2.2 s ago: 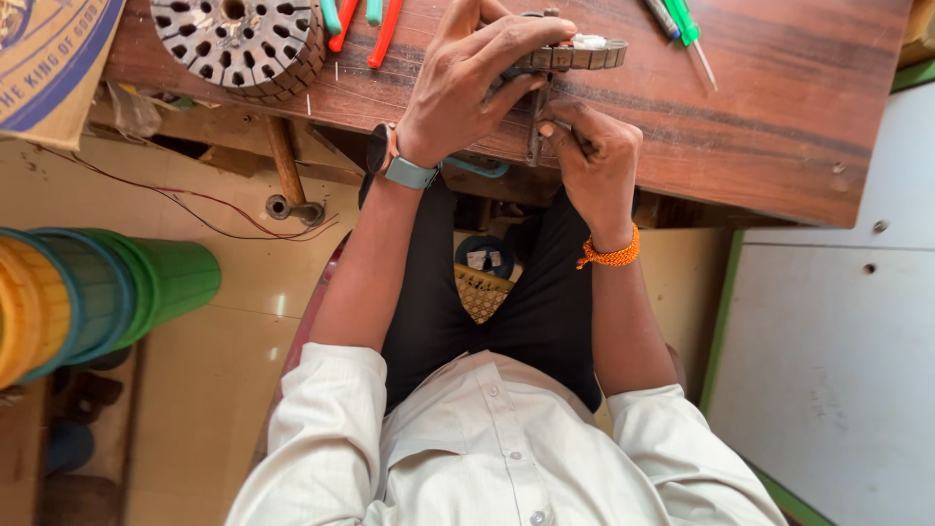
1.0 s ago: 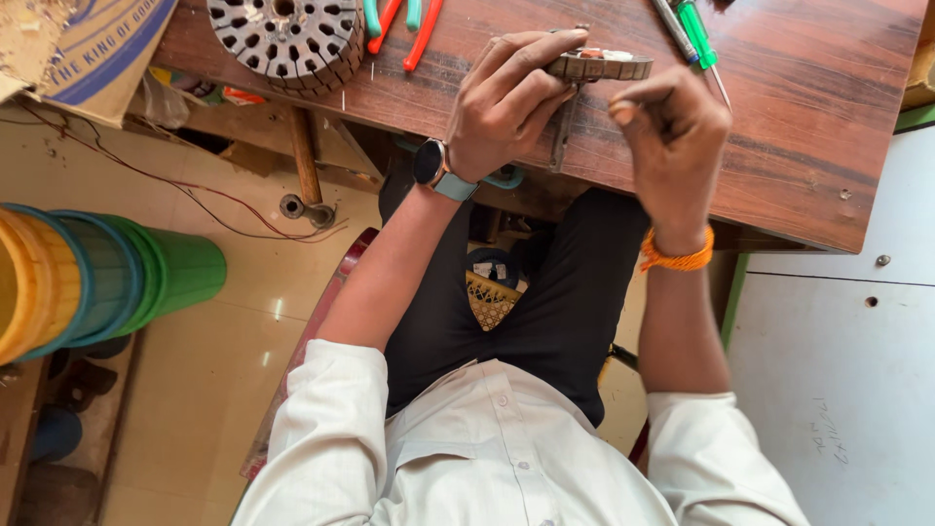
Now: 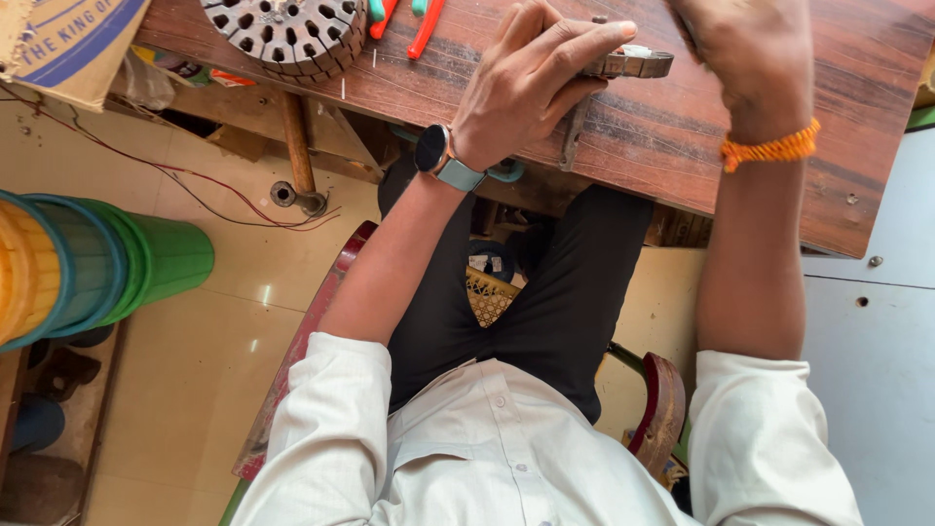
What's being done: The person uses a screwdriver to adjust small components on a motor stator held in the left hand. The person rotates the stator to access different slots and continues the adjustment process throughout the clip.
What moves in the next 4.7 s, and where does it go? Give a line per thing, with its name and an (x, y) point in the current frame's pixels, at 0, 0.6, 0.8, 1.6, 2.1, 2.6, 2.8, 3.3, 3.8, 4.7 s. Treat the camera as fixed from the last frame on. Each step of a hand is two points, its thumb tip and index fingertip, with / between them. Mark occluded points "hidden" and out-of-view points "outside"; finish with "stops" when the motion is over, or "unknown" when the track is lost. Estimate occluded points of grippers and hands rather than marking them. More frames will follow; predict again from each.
left hand: (607, 82)/(625, 23) (600, 82)/(603, 30) (593, 82)/(599, 45) (607, 80)/(577, 81) (602, 76)/(578, 79) (610, 88)/(622, 25) (605, 83)/(623, 2) (597, 86)/(628, 43) (597, 96)/(575, 93) (596, 81)/(577, 81)
right hand: outside (624, 104)/(623, 108) (599, 115)/(601, 116) (646, 64)/(652, 66) outside (668, 3)/(673, 5) (675, 49)/(686, 55) (616, 111)/(608, 104) (627, 137)/(622, 134) outside

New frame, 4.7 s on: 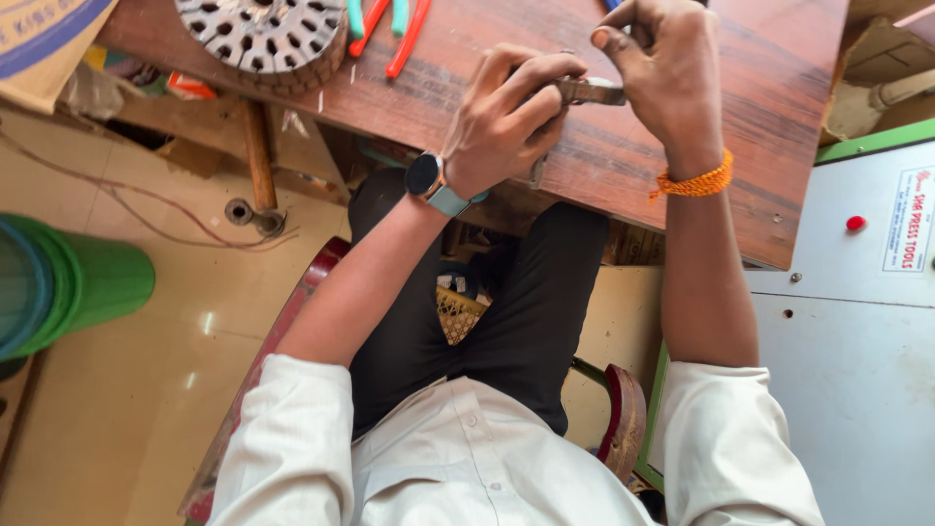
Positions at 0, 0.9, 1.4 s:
slotted metal motor stator with shaft and white insulation: (573, 91) (560, 78) (554, 74)
left hand: (567, 105)/(550, 104) (545, 89)/(584, 50) (561, 108)/(575, 59)

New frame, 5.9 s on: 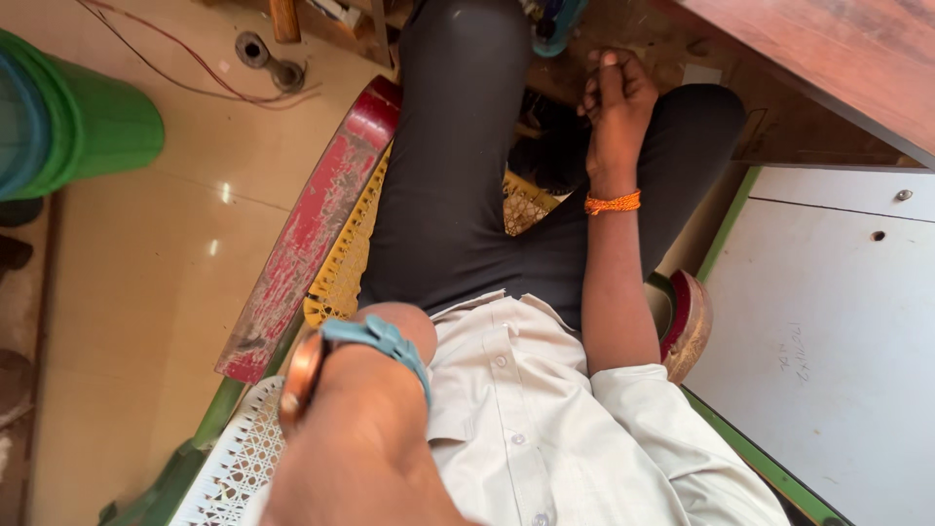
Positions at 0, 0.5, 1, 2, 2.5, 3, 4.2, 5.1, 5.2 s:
right hand: (608, 13)/(585, 21) (651, 5)/(626, 17) outside outside (662, 55)/(662, 42) outside outside outside outside

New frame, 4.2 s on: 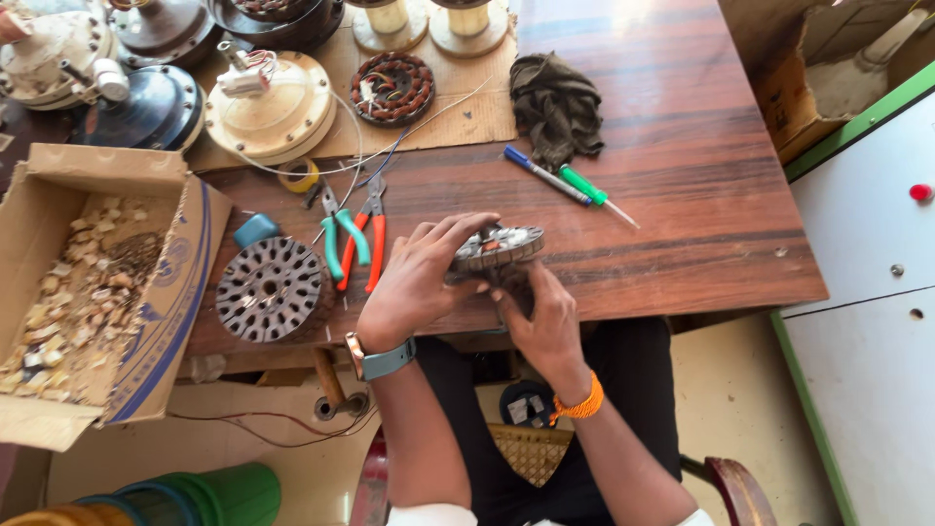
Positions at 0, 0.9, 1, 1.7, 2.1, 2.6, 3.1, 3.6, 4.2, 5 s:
slotted metal motor stator with shaft and white insulation: (492, 250) (498, 228) (498, 229) (496, 223) (496, 223) (495, 226) (503, 215) (516, 211) (515, 209) (524, 215)
left hand: (482, 291)/(493, 216) (474, 251)/(498, 195) (474, 252)/(498, 196) (467, 246)/(457, 172) (458, 246)/(448, 193) (465, 267)/(453, 208) (495, 268)/(508, 230) (525, 269)/(529, 251) (516, 240)/(514, 241) (520, 233)/(510, 194)
right hand: (498, 289)/(513, 268) (507, 276)/(514, 269) (507, 277)/(513, 273) (535, 270)/(536, 259) (548, 250)/(540, 239) (530, 234)/(528, 226) (559, 251)/(550, 245) (551, 276)/(544, 269) (521, 184)/(525, 183) (564, 156)/(571, 155)

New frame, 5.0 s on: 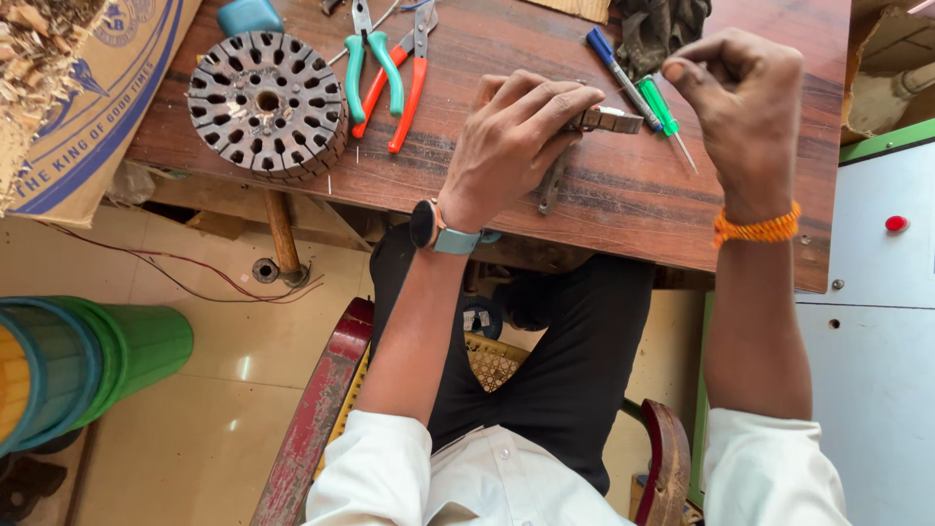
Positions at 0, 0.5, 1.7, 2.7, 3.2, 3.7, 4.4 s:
left hand: (581, 137)/(599, 86) (575, 136)/(593, 94) (571, 139)/(563, 142) (590, 147)/(606, 92) (580, 143)/(598, 105) (576, 147)/(591, 106) (587, 172)/(597, 168)
right hand: (666, 64)/(673, 65) (610, 162)/(609, 157) (607, 82)/(609, 84) (624, 64)/(623, 65) (625, 137)/(634, 138) (610, 156)/(610, 156) (591, 212)/(589, 201)

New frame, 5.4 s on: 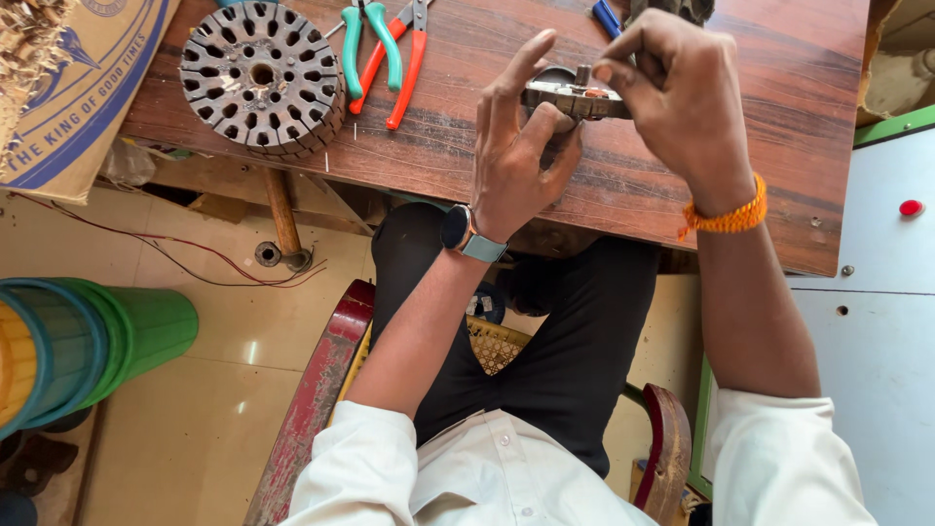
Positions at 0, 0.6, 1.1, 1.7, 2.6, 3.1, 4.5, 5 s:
slotted metal motor stator with shaft and white insulation: (580, 101) (589, 108) (589, 107) (590, 107) (599, 105) (597, 107) (587, 107) (585, 112)
left hand: (578, 125)/(561, 126) (594, 130)/(605, 62) (590, 132)/(601, 90) (585, 139)/(568, 137) (587, 132)/(577, 134) (602, 129)/(631, 53) (581, 130)/(604, 78) (570, 136)/(595, 86)
right hand: (609, 60)/(618, 64) (651, 71)/(656, 74) (613, 154)/(617, 153) (619, 169)/(622, 168) (581, 59)/(595, 54) (647, 49)/(646, 40) (624, 145)/(630, 147) (630, 147)/(634, 156)

